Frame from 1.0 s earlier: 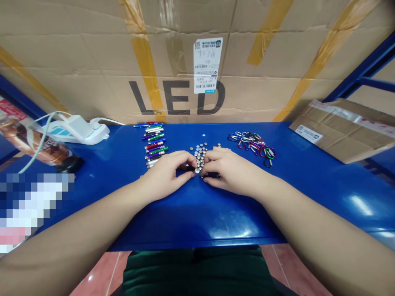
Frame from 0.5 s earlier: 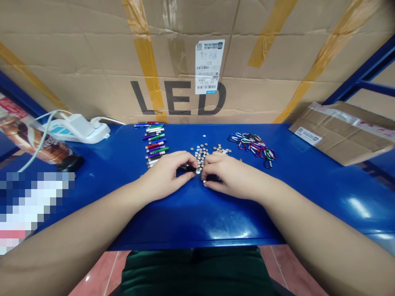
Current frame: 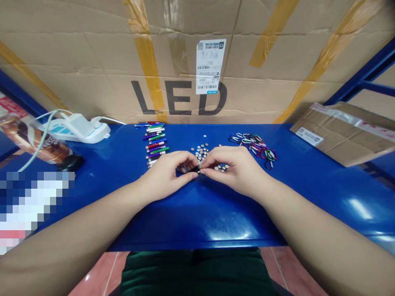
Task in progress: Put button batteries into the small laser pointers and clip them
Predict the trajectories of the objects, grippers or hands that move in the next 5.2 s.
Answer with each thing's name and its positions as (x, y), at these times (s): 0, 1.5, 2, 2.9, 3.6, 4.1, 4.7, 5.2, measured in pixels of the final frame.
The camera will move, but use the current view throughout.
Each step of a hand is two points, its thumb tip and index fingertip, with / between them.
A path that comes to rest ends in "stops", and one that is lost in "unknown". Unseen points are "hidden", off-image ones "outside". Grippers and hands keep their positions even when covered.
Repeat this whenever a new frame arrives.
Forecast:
silver end cap: hidden hidden (221, 170) (204, 169) (206, 168) (205, 172) (203, 173) (202, 166)
left hand: (197, 174)/(197, 169) (197, 173)/(202, 166) (197, 175)/(202, 167) (201, 172)/(206, 171) (199, 171)/(205, 168) (202, 172)/(203, 179) (200, 174)/(203, 179) (198, 167)/(200, 172)
right hand: (203, 170)/(204, 173) (231, 168)/(230, 168) (221, 171)/(219, 175) (208, 169)/(207, 173) (202, 169)/(209, 165) (206, 175)/(211, 179) (201, 175)/(209, 172) (198, 168)/(203, 167)

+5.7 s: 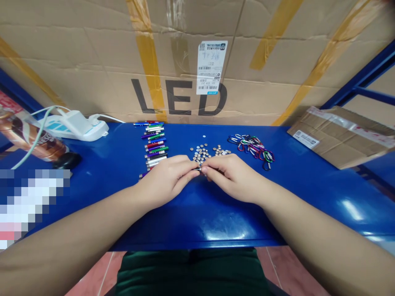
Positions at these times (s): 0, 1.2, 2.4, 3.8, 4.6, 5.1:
black laser pointer: (194, 169) (196, 180) (195, 181) (190, 173) (197, 173) (198, 173)
silver end cap: (201, 169) (202, 180) (202, 179) (200, 171) (205, 173) (207, 175)
left hand: (198, 171)/(199, 174) (205, 177)/(190, 191) (207, 174)/(195, 190) (201, 174)/(204, 177) (203, 177)/(203, 173) (196, 171)/(209, 170)
right hand: (202, 169)/(208, 181) (204, 182)/(208, 189) (203, 182)/(206, 189) (203, 171)/(207, 181) (201, 171)/(214, 181) (266, 147)/(264, 155)

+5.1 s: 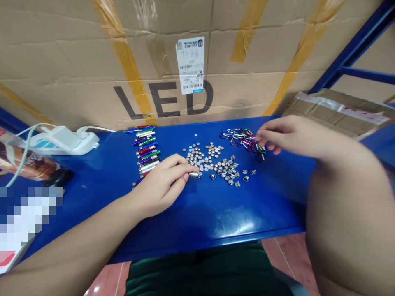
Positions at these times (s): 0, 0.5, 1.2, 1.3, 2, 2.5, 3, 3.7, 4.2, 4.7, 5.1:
black laser pointer: (189, 174) (185, 173) (178, 170) (182, 174) (183, 174) (181, 175) (177, 166) (231, 139) (266, 150) (274, 151) (274, 151)
black carabiner clip: hidden (257, 151) (195, 149) (194, 148) (181, 155) (182, 157) (192, 158) (244, 133) (264, 137) (268, 140) (268, 140)
silver end cap: (199, 175) (192, 167) (182, 157) (188, 162) (193, 167) (190, 166) (192, 165) hidden hidden hidden hidden
left hand: (187, 173)/(200, 170) (182, 165)/(186, 156) (188, 168)/(188, 156) (192, 171)/(195, 161) (199, 171)/(200, 175) (198, 169)/(197, 177) (191, 170)/(192, 165) (189, 185)/(192, 182) (188, 186)/(191, 183) (173, 165)/(175, 165) (150, 163)/(154, 158)
right hand: (255, 139)/(255, 148) (254, 159)/(262, 155) (208, 149)/(215, 146) (201, 152)/(208, 149) (196, 158)/(197, 153) (196, 168)/(202, 162) (209, 159)/(207, 157) (245, 133)/(249, 129) (267, 141)/(262, 138) unknown

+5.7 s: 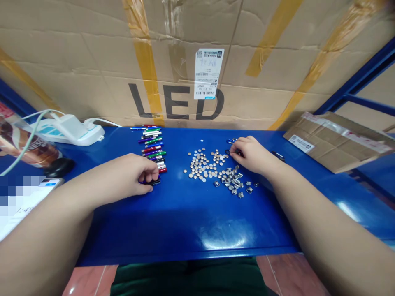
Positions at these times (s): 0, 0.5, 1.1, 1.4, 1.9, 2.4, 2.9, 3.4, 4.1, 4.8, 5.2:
black laser pointer: (151, 182) (169, 195) (183, 180) (187, 180) (187, 179) (189, 177) stops
silver button battery: hidden hidden hidden hidden (209, 175) (201, 176) stops
left hand: (149, 187)/(152, 183) (170, 198)/(178, 202) (192, 182)/(195, 181) (198, 184)/(197, 182) (198, 184)/(197, 181) (200, 183)/(199, 179) (200, 183)/(199, 177) (201, 182)/(199, 177) (198, 179)/(197, 177) stops
right hand: (231, 153)/(232, 156) (226, 160)/(226, 163) (213, 175)/(211, 176) (210, 178)/(207, 178) (211, 176)/(212, 179) (203, 178)/(211, 183) (203, 179)/(205, 184) stops

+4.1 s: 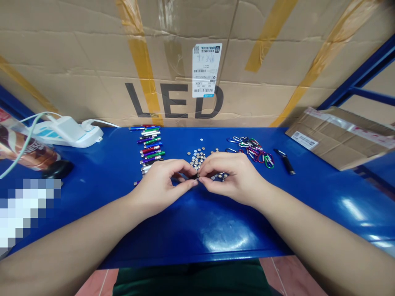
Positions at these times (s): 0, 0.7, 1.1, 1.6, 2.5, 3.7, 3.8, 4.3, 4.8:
silver button battery: hidden hidden hidden hidden (209, 167) (196, 172) (196, 173) hidden hidden
right hand: (203, 177)/(203, 184) (202, 178)/(202, 184) (203, 179)/(203, 184) (202, 181)/(201, 186) (212, 167)/(211, 167) (199, 175)/(200, 177) (199, 174)/(201, 177) (209, 169)/(204, 172) (218, 172)/(217, 174)

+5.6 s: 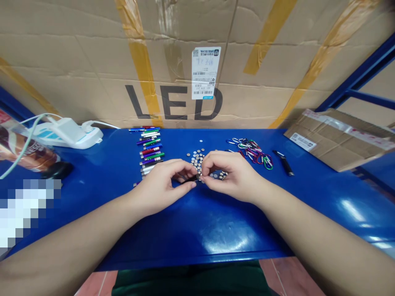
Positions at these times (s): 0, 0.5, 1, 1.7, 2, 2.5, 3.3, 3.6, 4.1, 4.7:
silver end cap: (214, 188) (214, 188) (214, 188) (214, 188) (213, 183) (200, 176) (196, 177) (198, 174) stops
left hand: (195, 183)/(197, 176) (196, 184)/(200, 178) (195, 182)/(198, 176) (192, 182)/(193, 177) (193, 182)/(198, 175) (196, 178)/(200, 174) (201, 177)/(194, 183) (196, 173)/(197, 175) (196, 176)/(198, 176) (197, 176)/(196, 175)
right hand: (204, 177)/(207, 180) (204, 180)/(206, 184) (204, 179)/(204, 183) (215, 192)/(213, 187) (214, 186)/(213, 184) (203, 177)/(201, 177) (200, 180)/(198, 183) (195, 174)/(200, 175) (194, 165)/(205, 182) (200, 177)/(200, 183)

